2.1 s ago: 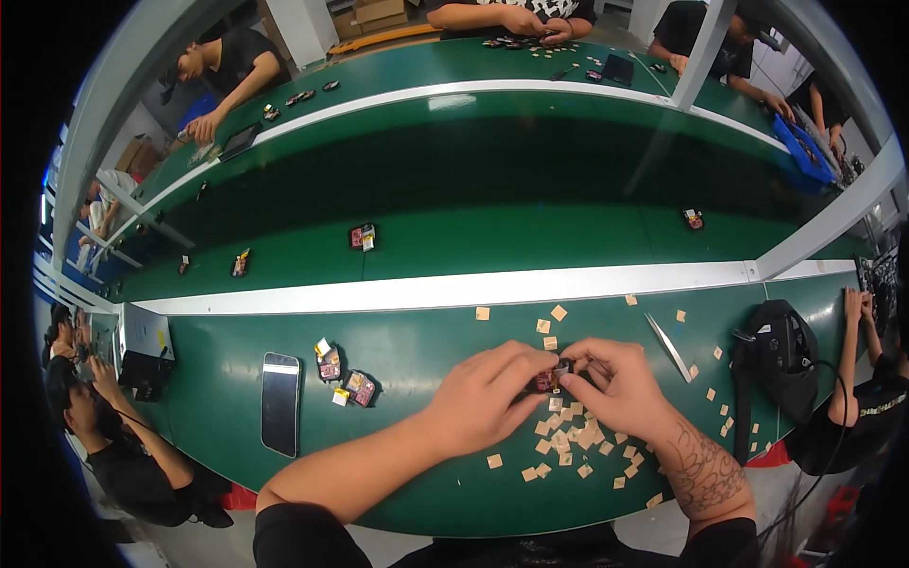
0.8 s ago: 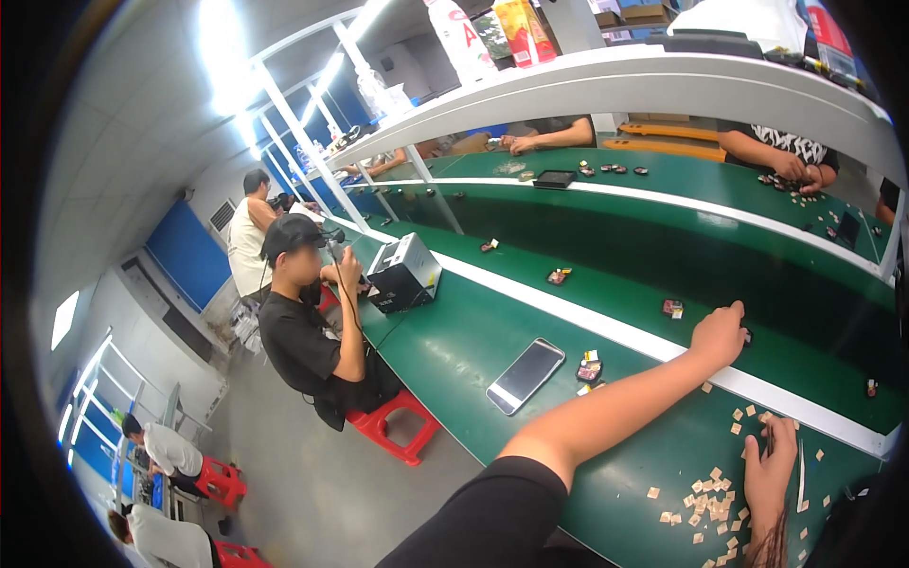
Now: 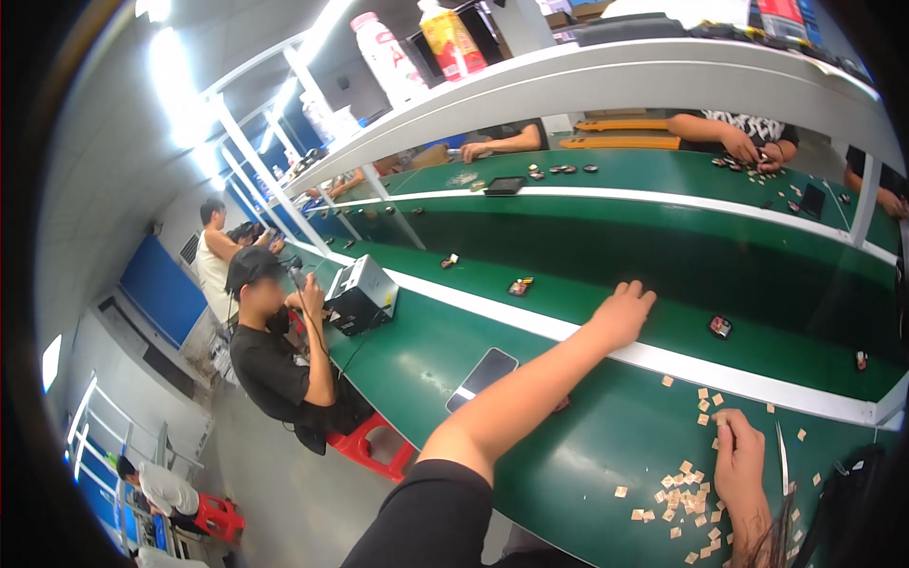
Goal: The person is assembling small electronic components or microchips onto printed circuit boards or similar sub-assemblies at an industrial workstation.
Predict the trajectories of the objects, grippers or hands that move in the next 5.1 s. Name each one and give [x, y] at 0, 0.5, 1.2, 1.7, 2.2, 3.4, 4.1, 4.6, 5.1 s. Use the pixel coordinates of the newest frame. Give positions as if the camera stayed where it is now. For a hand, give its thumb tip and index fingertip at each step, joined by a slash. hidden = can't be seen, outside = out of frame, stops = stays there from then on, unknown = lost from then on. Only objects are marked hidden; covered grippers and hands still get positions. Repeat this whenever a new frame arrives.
small black circuit board module: [629, 293] [700, 411] [680, 432] stops
left hand: [640, 320]/[651, 298] [670, 447]/[701, 420] [673, 476]/[701, 435] [674, 478]/[696, 447] [671, 481]/[697, 449] [670, 470]/[695, 437] [671, 470]/[694, 440] unknown
right hand: [731, 423]/[723, 423] [723, 433]/[718, 429] [714, 451]/[715, 437] [714, 469]/[714, 459] [711, 465]/[713, 456] [701, 459]/[702, 444] [697, 461]/[700, 444] [699, 463]/[698, 449] [700, 464]/[704, 452]

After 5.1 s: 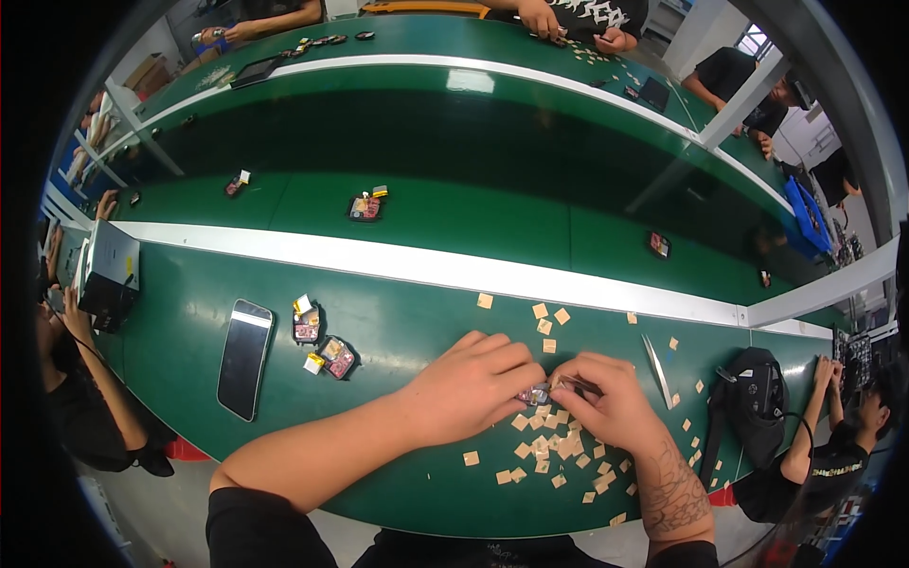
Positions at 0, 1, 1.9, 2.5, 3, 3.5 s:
small black circuit board module: [535, 393] [530, 379] [529, 391] [529, 384] [549, 389] [587, 396]
dark metal tweezers: [581, 385] [580, 387] [576, 391] [568, 386] [595, 372] [570, 377]
right hand: [556, 394]/[558, 379] [562, 391]/[552, 370] [551, 391]/[546, 370] [547, 387]/[544, 373] [569, 372]/[565, 356] [541, 383]/[543, 365]

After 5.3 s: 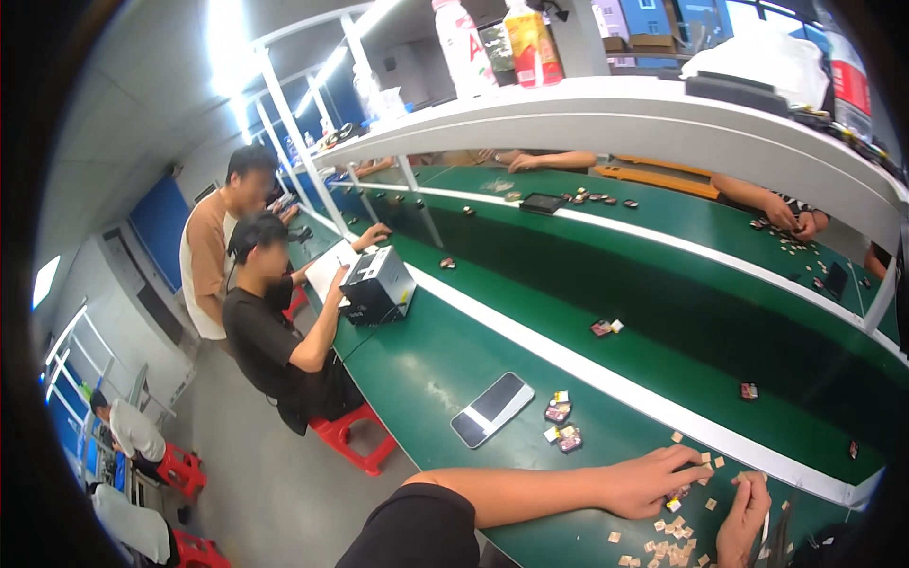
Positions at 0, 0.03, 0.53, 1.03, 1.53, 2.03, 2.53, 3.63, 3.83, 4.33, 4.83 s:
small black circuit board module: [677, 493] [677, 492] [674, 503] [671, 515] [667, 519] [667, 519] [666, 505] [671, 512] stops
left hand: [656, 496]/[708, 471] [656, 496]/[707, 467] [659, 509]/[709, 478] [656, 512]/[702, 484] [659, 512]/[704, 487] [657, 514]/[703, 484] [656, 514]/[702, 473] [658, 512]/[700, 473] [660, 513]/[700, 475] [658, 520]/[690, 487] [657, 524]/[685, 493]
right hand: [744, 478]/[734, 483] [743, 480]/[734, 483] [716, 493]/[709, 491] [690, 516]/[693, 507] [681, 522]/[685, 509] [680, 517]/[686, 508] [666, 525]/[680, 507] [682, 513]/[686, 501] [663, 524]/[674, 510] [687, 508]/[689, 502] [683, 509]/[684, 501]

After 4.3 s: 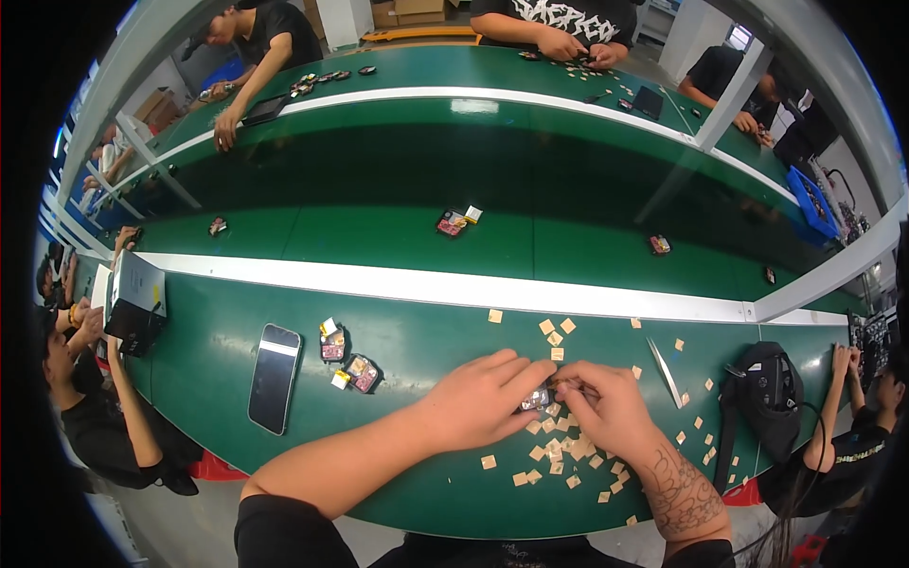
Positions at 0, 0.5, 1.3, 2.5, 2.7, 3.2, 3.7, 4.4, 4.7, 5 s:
small black circuit board module: [537, 398] [538, 400] [532, 390] [544, 403] [546, 402] [539, 403] [540, 385] [559, 442] [587, 493] [600, 492]
dark metal tweezers: [585, 389] [584, 392] [585, 392] [572, 398] [571, 401] [561, 402] [575, 405] hidden hidden hidden
left hand: [533, 417]/[550, 369] [535, 421]/[548, 377] [526, 418]/[534, 399] [530, 419]/[529, 397] [530, 420]/[531, 396] [527, 417]/[530, 393] [533, 414]/[536, 393] [536, 470]/[567, 443] [563, 516]/[596, 491] [581, 522]/[615, 500]
right hand: [560, 390]/[559, 382] [556, 395]/[552, 385] [563, 396]/[558, 383] [552, 404]/[549, 386] [549, 406]/[547, 388] [544, 400]/[538, 390] [560, 406]/[554, 382] [588, 359]/[584, 363] [593, 351]/[590, 355] [605, 349]/[601, 347]

